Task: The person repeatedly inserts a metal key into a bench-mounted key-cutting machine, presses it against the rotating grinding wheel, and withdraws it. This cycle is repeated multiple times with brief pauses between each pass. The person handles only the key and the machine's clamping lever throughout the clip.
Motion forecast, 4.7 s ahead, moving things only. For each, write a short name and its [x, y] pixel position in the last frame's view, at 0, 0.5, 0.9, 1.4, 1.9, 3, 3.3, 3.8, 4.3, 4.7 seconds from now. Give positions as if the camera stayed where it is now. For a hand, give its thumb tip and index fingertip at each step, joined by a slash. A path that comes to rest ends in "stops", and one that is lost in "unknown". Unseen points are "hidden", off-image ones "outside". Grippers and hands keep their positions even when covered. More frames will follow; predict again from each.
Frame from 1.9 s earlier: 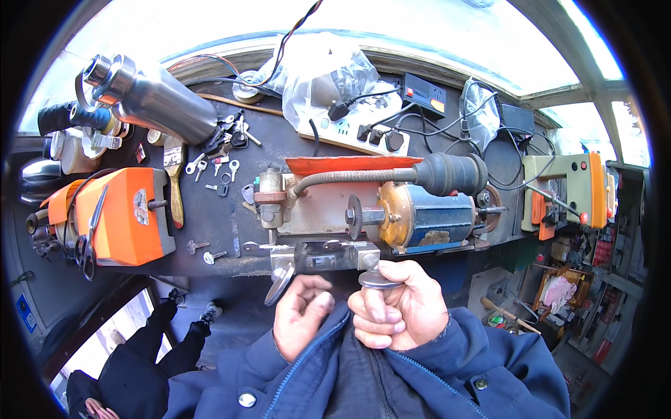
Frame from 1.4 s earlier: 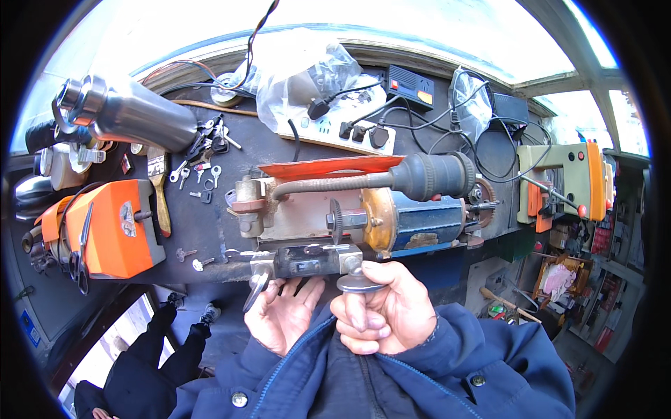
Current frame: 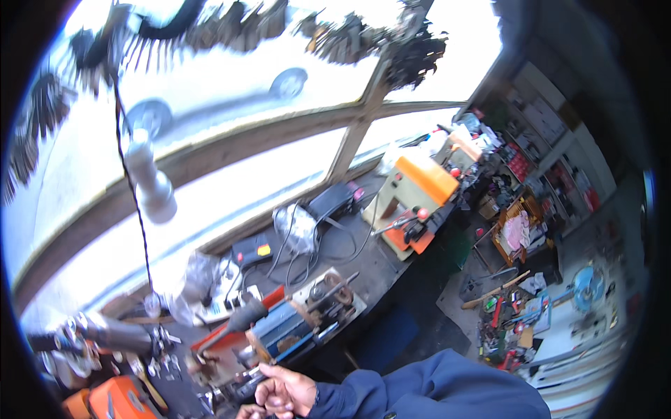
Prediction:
brownish metal key: [184, 416] [184, 416] [184, 416] [184, 416] [184, 416] [184, 416] [184, 416] outside outside outside
round metal clamp thumbscrew: hidden hidden hidden hidden [270, 365] [243, 384] stops
left hand: [258, 410]/[258, 404] [257, 371]/[255, 364] [262, 360]/[260, 356] [270, 360]/[269, 359] [259, 381]/[260, 381] outside outside/[191, 418] [192, 415]/[188, 413] outside outside
right hand: [261, 364]/[259, 398] [244, 354]/[240, 384] [242, 356]/[236, 383] [252, 351]/[247, 377] [268, 353]/[269, 380] [280, 363]/[284, 396] [272, 373]/[278, 401] [271, 378]/[275, 404] [271, 371]/[273, 401] [271, 366]/[269, 400]

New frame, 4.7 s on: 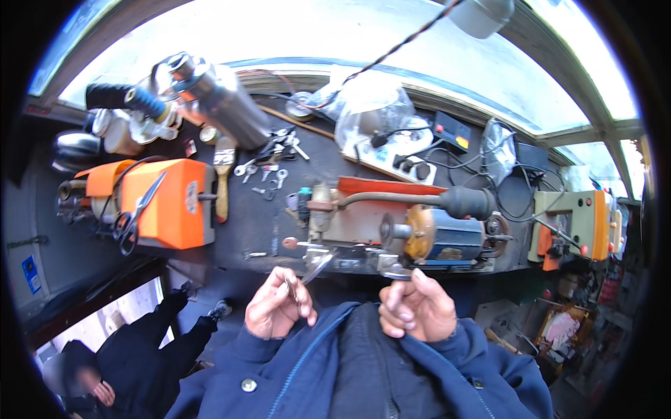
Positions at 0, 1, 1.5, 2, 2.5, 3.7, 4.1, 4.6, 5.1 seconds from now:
brownish metal key: [291, 288] hidden hidden hidden hidden hidden hidden hidden [326, 327]
silver round-headed key: hidden [356, 255] [356, 253] [357, 250] [360, 250] hidden [278, 277] [262, 229] [262, 229]
round metal clamp thumbscrew: [398, 274] [397, 271] [395, 270] [394, 265] [392, 264] stops
key machine clamp carriage: [351, 259] [350, 257] [348, 257] [347, 256] [345, 254] [338, 256] stops
left hand: [281, 287]/[292, 280] [343, 283]/[350, 273] [351, 284]/[347, 253] [358, 267]/[354, 239] [359, 256]/[367, 242] [364, 249]/[370, 244] [285, 280]/[294, 275] [242, 281]/[291, 269] [309, 310]/[343, 285]
right hand: [422, 268]/[391, 306] [410, 264]/[374, 284] [406, 266]/[374, 285] [407, 263]/[387, 303] [409, 260]/[395, 304] [406, 285]/[431, 289] [383, 321]/[398, 319] [338, 321]/[333, 309] [350, 315]/[346, 309]

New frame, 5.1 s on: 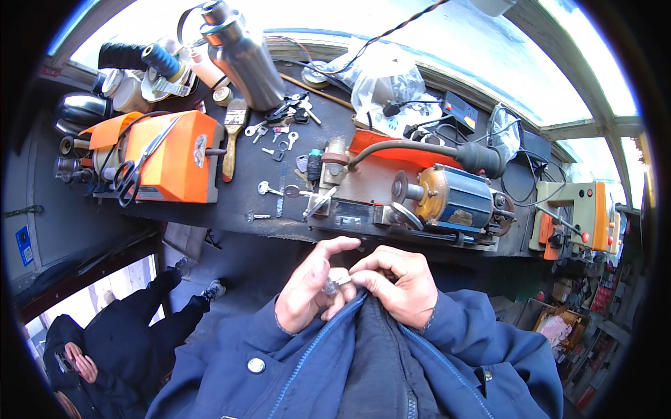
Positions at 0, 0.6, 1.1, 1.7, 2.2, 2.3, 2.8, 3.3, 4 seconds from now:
brownish metal key: [335, 285] [363, 255] [364, 208] [377, 208] [377, 209] [377, 209] [378, 212] [375, 208] [373, 207]
round metal clamp thumbscrew: [407, 216] [407, 216] [407, 216] [401, 220] [398, 222] [398, 224] [393, 226] stops
left hand: [321, 261]/[354, 244] [346, 256]/[351, 248] [355, 216]/[361, 205] [368, 202]/[376, 204] [369, 203]/[377, 204] [368, 202]/[377, 204] [365, 202]/[374, 207] [362, 200]/[368, 210] [366, 197]/[375, 205]
right hand: [360, 276]/[356, 270] [388, 256]/[378, 261] [402, 259]/[388, 263] [403, 255]/[389, 260] [403, 254]/[389, 259] [402, 255]/[389, 259] [401, 254]/[386, 261] [403, 256]/[388, 261] [408, 261]/[394, 265]

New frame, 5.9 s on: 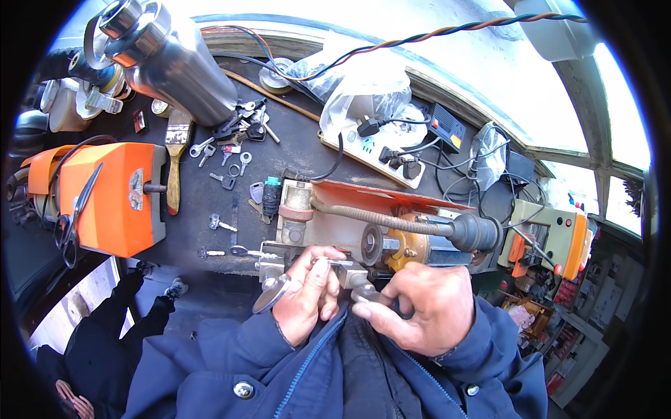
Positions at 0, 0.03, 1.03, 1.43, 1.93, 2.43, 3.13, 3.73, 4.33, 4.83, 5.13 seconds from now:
brownish metal key: [338, 263] [337, 263] [349, 269] [359, 267] [361, 267] [358, 265] [360, 265] [359, 266] [358, 265] [360, 266] [362, 272]
round metal clamp thumbscrew: [367, 297] [367, 298] [379, 317] [389, 310] [394, 307] [396, 306] [397, 297] [394, 298] [381, 307] [385, 309] [379, 320]
key machine clamp carriage: [312, 268] [312, 268] [312, 268] [312, 268] [312, 268] [312, 268] [312, 268] [312, 268] [312, 268] [312, 268] [339, 282]
left hand: [324, 259]/[342, 257] [325, 259]/[342, 257] [344, 272]/[352, 261] [355, 268]/[360, 259] [354, 266]/[362, 260] [357, 265]/[364, 258] [353, 266]/[357, 259] [354, 267]/[355, 258] [350, 265]/[353, 257] [351, 290]/[345, 252] [349, 300]/[362, 271]
right hand: [368, 306]/[391, 299] [369, 306]/[392, 305] [382, 299]/[364, 349] [394, 295]/[367, 319] [401, 293]/[377, 331] [405, 293]/[379, 331] [377, 305]/[370, 325] [379, 310]/[380, 319] [387, 295]/[357, 328] [392, 284]/[362, 327] [382, 310]/[362, 347]

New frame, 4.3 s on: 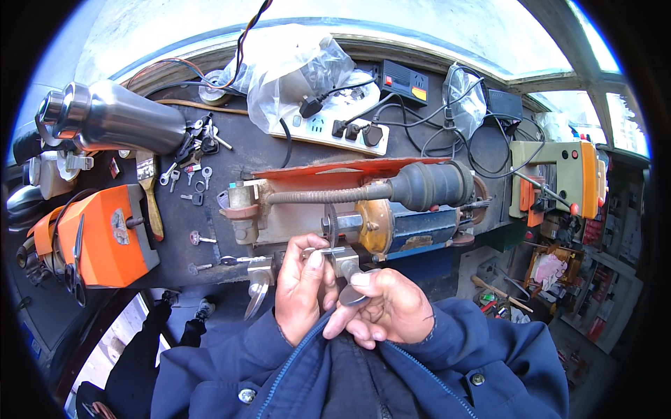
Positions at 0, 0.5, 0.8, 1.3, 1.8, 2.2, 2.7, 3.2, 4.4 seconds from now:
round metal clamp thumbscrew: [355, 292] [358, 294] [359, 308] [367, 308] [358, 320] [358, 321] [360, 305] [359, 292] [359, 291]
left hand: [318, 252]/[323, 243] [326, 278]/[311, 239] [331, 288]/[330, 256] [346, 283]/[337, 250] [353, 278]/[340, 249] [356, 280]/[339, 249] [333, 304]/[321, 276] [271, 288]/[284, 283] [264, 287]/[278, 280]
right hand: [357, 278]/[335, 318] [357, 265]/[335, 317] [352, 295]/[341, 338] [343, 312]/[343, 336] [359, 288]/[346, 331] [368, 281]/[359, 338] [367, 274]/[362, 331] [369, 264]/[363, 323] [367, 262]/[358, 326]

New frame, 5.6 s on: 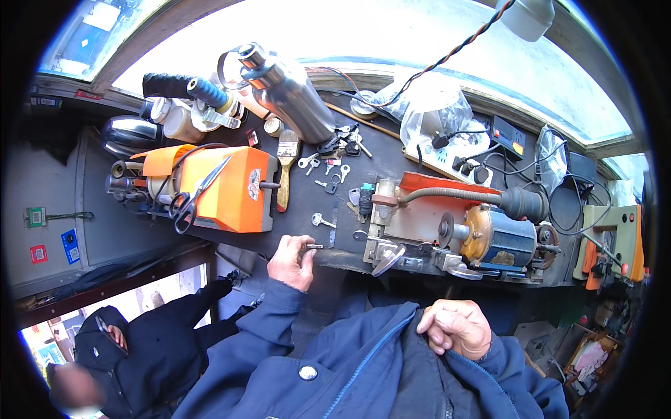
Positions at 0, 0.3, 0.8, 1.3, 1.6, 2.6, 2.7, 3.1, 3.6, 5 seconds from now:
silver key blank: [313, 246] [311, 248] [340, 307] [338, 311] [340, 312] [353, 310] [352, 309] [350, 309] [357, 308] hidden
silver round-headed key: [322, 220] [322, 220] [322, 220] [322, 220] [322, 220] [321, 222] [313, 228] [310, 233] [313, 226] [326, 220]
left hand: [312, 254]/[311, 246] [308, 251]/[307, 246] [342, 305]/[339, 304] [339, 308]/[332, 304] [342, 309]/[336, 301] [319, 225]/[318, 223] [311, 225]/[313, 223] [306, 231]/[308, 228] [311, 229]/[309, 221] [395, 279]/[404, 282]
right hand: [444, 311]/[422, 327] [425, 312]/[408, 324] [364, 317]/[358, 301] [362, 319]/[356, 310] [362, 321]/[359, 312] [377, 318]/[379, 314] [376, 317]/[378, 313] [375, 317]/[377, 312] [378, 317]/[377, 313] [478, 264]/[452, 308]

